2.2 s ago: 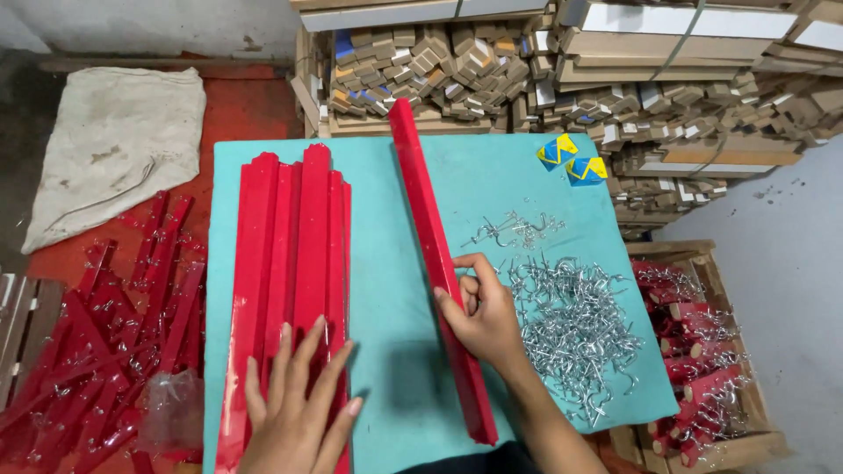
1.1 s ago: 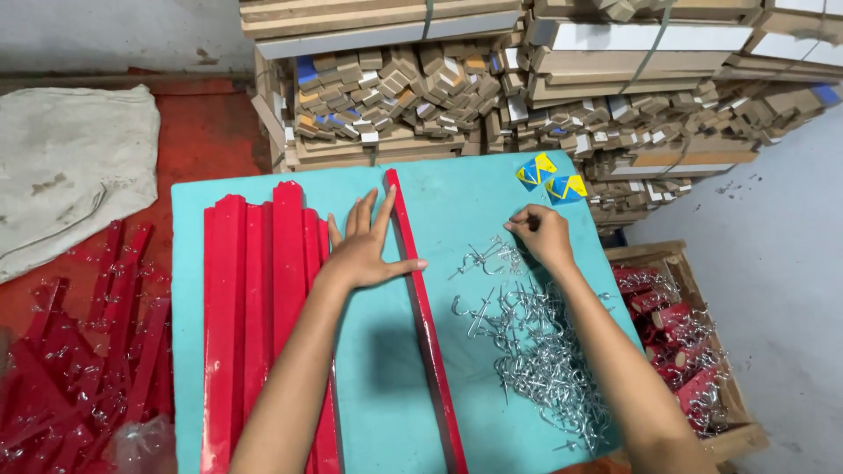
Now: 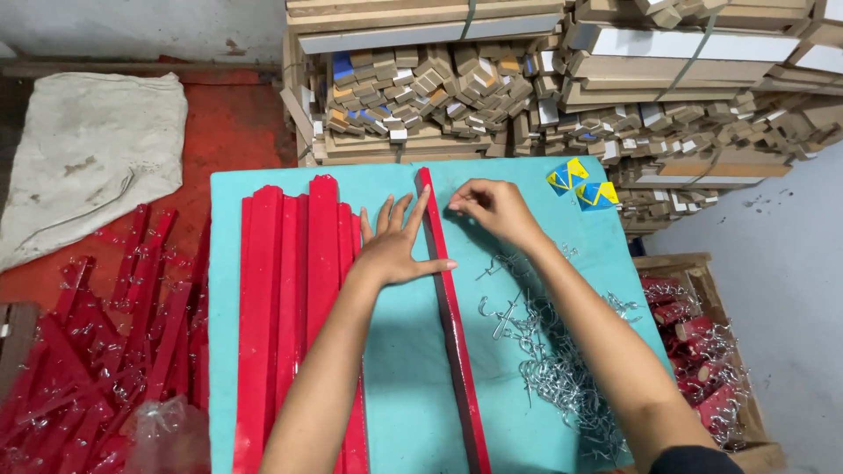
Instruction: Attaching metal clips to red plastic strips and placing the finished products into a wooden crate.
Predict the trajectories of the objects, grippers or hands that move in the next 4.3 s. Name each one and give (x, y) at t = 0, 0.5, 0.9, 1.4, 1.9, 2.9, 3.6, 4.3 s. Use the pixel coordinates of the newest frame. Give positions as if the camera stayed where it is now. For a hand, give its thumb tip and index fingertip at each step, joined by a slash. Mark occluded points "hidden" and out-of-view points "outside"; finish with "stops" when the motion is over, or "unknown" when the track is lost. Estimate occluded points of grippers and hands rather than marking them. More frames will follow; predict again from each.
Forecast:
small metal screw eye: (449, 207) (430, 206) stops
right hand: (451, 209)/(451, 203) (437, 207)/(441, 206) (433, 226)/(432, 204) (429, 214)/(434, 209) (428, 213)/(432, 205) (431, 216)/(430, 203) (430, 214)/(434, 206) (428, 210)/(438, 211)

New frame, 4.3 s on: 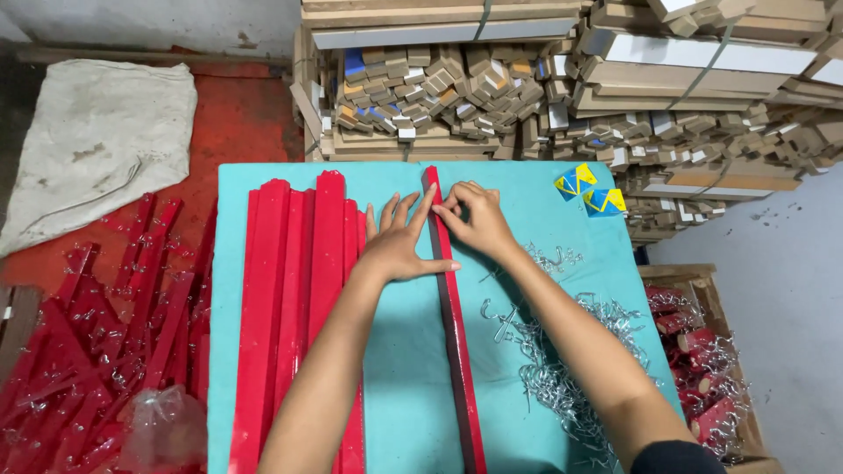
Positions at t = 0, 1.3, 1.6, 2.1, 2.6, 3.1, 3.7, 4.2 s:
red plastic strip: (452, 308) (451, 311) (456, 323) (457, 331) (464, 325) (456, 322) stops
small metal screw eye: (436, 205) (453, 225) stops
small metal screw eye: hidden hidden (585, 270) (476, 417) (498, 402) (477, 405) (473, 416) (469, 416)
left hand: (457, 272)/(434, 189) (454, 272)/(438, 204) (449, 427)/(462, 338) outside/(461, 422) (500, 462)/(471, 403) (485, 464)/(454, 412) stops
right hand: (436, 210)/(447, 212) (575, 251)/(577, 248) (587, 278)/(584, 273) (482, 424)/(480, 418) (505, 398)/(501, 393) (480, 404)/(480, 399) (472, 426)/(477, 418) (469, 418)/(478, 432)

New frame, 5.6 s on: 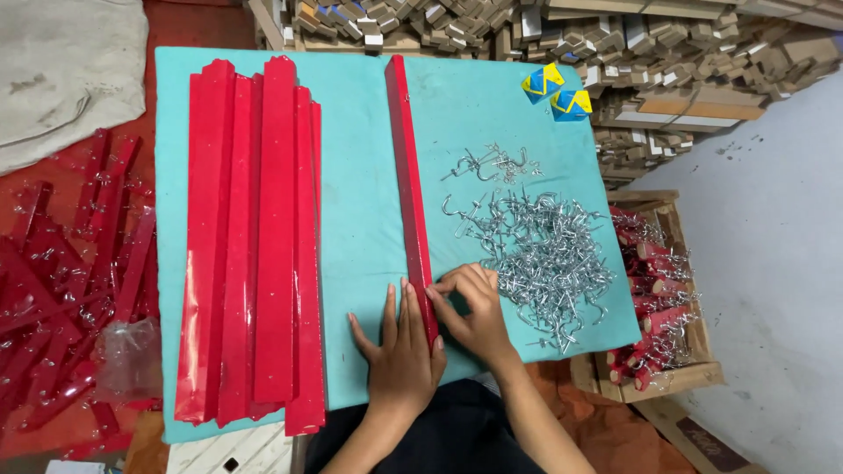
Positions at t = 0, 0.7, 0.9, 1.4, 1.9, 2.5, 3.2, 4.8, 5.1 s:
red plastic strip: (412, 201) (413, 202) (413, 203) (413, 200) (413, 199) (415, 196) (409, 199) (366, 256) (315, 246)
silver metal hook: hidden hidden hidden hidden hidden hidden hidden (461, 185) (483, 209)
left hand: (440, 336)/(414, 289) (441, 335)/(415, 289) (441, 336)/(415, 289) (440, 334)/(416, 288) (436, 336)/(418, 288) (436, 336)/(417, 288) (429, 335)/(413, 292) (387, 395)/(362, 372) (158, 259)/(166, 160)
right hand: (430, 294)/(435, 295) (432, 295)/(439, 300) (442, 295)/(433, 285) (431, 290)/(441, 302) (427, 288)/(440, 304) (427, 286)/(443, 305) (424, 299)/(422, 283) (459, 199)/(456, 183) (471, 214)/(470, 199)

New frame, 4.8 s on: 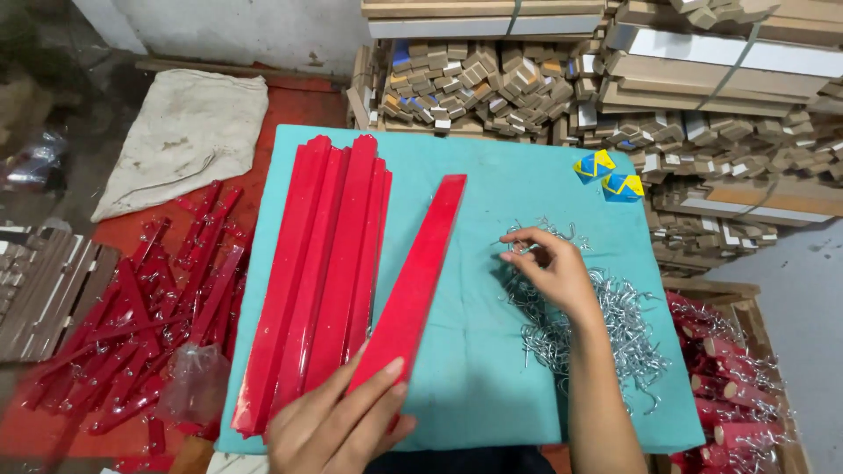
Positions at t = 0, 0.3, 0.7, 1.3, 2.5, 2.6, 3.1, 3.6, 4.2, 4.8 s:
red plastic strip: (414, 290) (379, 263) (442, 177) (456, 293) (460, 278) stops
small metal screw eye: hidden hidden (441, 318) (439, 378) (445, 368) stops
silver metal hook: (507, 245) (526, 268) (543, 313) (486, 287) (464, 276) (464, 279) (463, 274) stops
silver metal hook: hidden hidden hidden hidden hidden hidden hidden (533, 276) (492, 229) (465, 210)
left hand: (415, 417)/(396, 389) (279, 252)/(294, 191) outside/(453, 23) (456, 180)/(453, 153) (454, 297)/(452, 234) (454, 298)/(452, 235) (452, 299)/(451, 238) (439, 314)/(446, 255) (438, 291)/(447, 235) (413, 265)/(448, 227)
right hand: (505, 258)/(504, 243) (515, 272)/(515, 258) (534, 310)/(533, 299) (488, 287)/(483, 281) (465, 277)/(462, 276) (465, 278)/(462, 278) (484, 279)/(479, 262) (536, 299)/(532, 282) (495, 243)/(500, 236) (471, 218)/(474, 220)

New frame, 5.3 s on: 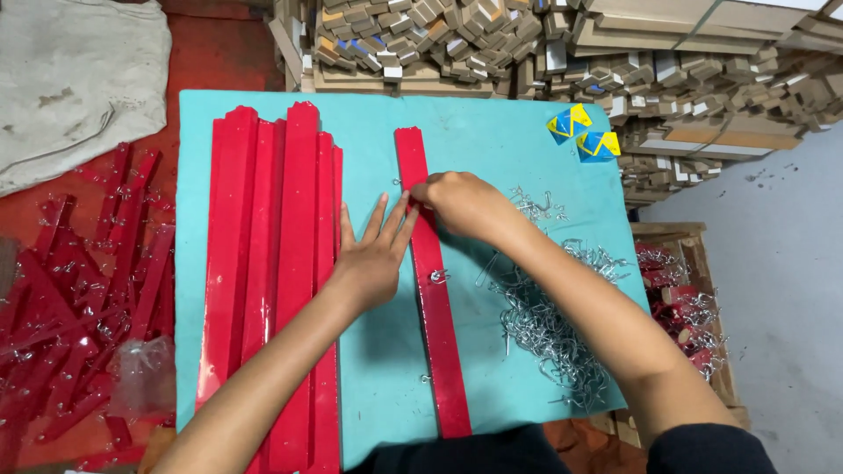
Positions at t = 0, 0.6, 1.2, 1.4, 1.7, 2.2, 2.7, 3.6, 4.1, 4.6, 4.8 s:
silver metal hook: (414, 196) (441, 196) stops
silver metal hook: hidden hidden (491, 223) (487, 223) (474, 204) (452, 155) (450, 130) (433, 129) stops
silver metal hook: hidden hidden hidden hidden hidden hidden hidden hidden (517, 241) (513, 338) (492, 363)
left hand: (372, 265)/(414, 208) (387, 263)/(411, 204) (395, 244)/(417, 191) (412, 225)/(423, 175) (466, 218)/(457, 200) (430, 182)/(432, 158) (411, 195)/(425, 163) (400, 213)/(422, 174) (397, 334)/(423, 288) (426, 423)/(445, 373) (444, 416)/(454, 367)
right hand: (430, 206)/(423, 210) (470, 207)/(467, 176) (496, 229)/(493, 211) (497, 222)/(496, 214) (488, 209)/(477, 203) (455, 154)/(453, 149) (449, 138)/(449, 135) (446, 148)/(447, 130) (513, 248)/(517, 242) (507, 330)/(508, 309) (488, 354)/(482, 347)

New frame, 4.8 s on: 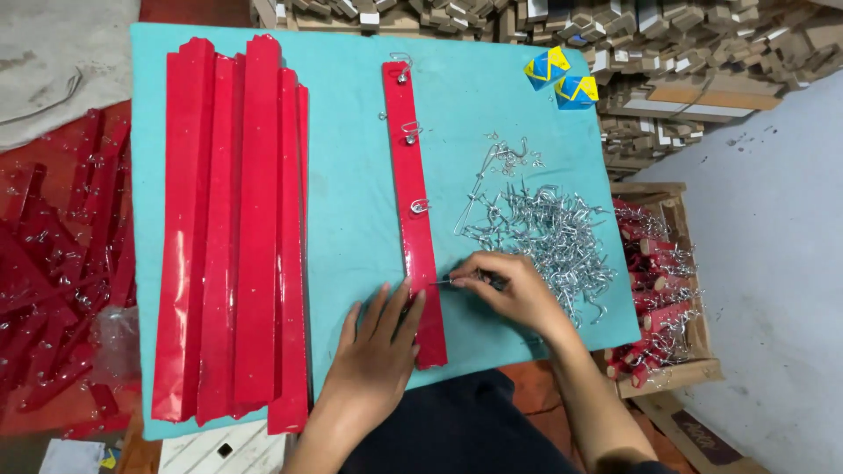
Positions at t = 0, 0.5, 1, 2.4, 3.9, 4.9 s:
silver metal hook: (454, 279) (443, 275) (414, 265) (426, 275) stops
silver metal hook: hidden hidden hidden (470, 310) (431, 341) (411, 348)
left hand: (413, 344)/(422, 295) (425, 333)/(424, 285) (427, 335)/(411, 284) (440, 357)/(422, 292) (415, 342)/(418, 356) (419, 362)/(385, 291)
right hand: (457, 283)/(451, 277) (443, 271)/(442, 273) (425, 278)/(424, 276) (468, 303)/(488, 306) (424, 337)/(438, 328) (413, 349)/(417, 355)

